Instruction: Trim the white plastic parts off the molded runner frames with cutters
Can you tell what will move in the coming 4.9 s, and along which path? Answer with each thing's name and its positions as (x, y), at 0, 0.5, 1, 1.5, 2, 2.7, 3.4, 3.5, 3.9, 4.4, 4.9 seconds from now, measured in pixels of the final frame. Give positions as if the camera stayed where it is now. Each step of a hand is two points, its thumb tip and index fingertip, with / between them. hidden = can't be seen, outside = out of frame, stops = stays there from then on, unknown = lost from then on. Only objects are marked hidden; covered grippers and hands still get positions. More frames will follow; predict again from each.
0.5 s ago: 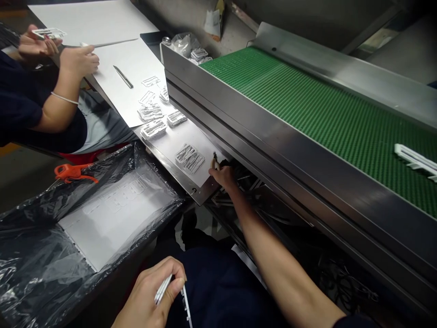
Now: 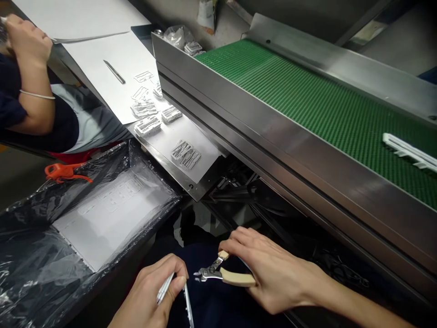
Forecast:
beige-handled cutters: (220, 271) (221, 278) (229, 246) (225, 251) (229, 253) (233, 249) (236, 253) (236, 247) (232, 240) (203, 231) (225, 222)
bunch of white plastic frames: (165, 289) (174, 288) (174, 272) (173, 285) (178, 284) (182, 284) (183, 285) (183, 286) (188, 281) (173, 268) (177, 259)
single white plastic frame: (188, 305) (199, 308) (197, 283) (200, 279) (209, 279) (210, 276) (214, 280) (212, 277) (211, 274) (190, 249) (200, 241)
left hand: (185, 272)/(181, 292) (194, 272)/(190, 291) (201, 279)/(193, 268) (184, 265)/(197, 251) (191, 265)/(201, 257) (193, 259)/(200, 252) (196, 262)/(203, 252) (195, 257)/(201, 249) (199, 242)/(203, 252) (174, 226)/(181, 223) (171, 221)/(178, 216)
right hand: (251, 282)/(222, 256) (252, 292)/(229, 264) (247, 266)/(242, 264) (242, 267)/(225, 246) (244, 265)/(234, 254) (249, 271)/(236, 253) (247, 267)/(244, 261) (244, 263)/(244, 259) (224, 252)/(224, 243) (191, 256)/(202, 243) (205, 248)/(211, 234)

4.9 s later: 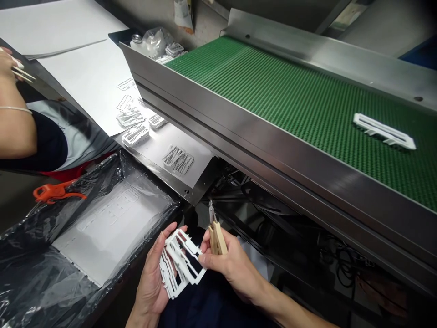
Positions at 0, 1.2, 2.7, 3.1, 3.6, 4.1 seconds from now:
beige-handled cutters: (216, 232) (186, 142) (198, 250) (224, 275) (225, 290) (225, 289)
bunch of white plastic frames: (175, 271) (168, 267) (180, 301) (178, 305) (182, 304) (187, 300)
single white plastic frame: (190, 256) (171, 156) (174, 157) stops
left hand: (166, 232)/(174, 225) (166, 235)/(168, 246) (188, 283)/(188, 298) (188, 283)/(188, 301) (198, 284)/(185, 304) (204, 279)/(189, 301)
right hand: (201, 258)/(207, 242) (180, 148)/(184, 146) (198, 314)/(190, 264) (235, 295)/(229, 275) (263, 307)/(245, 285) (264, 305)/(248, 288)

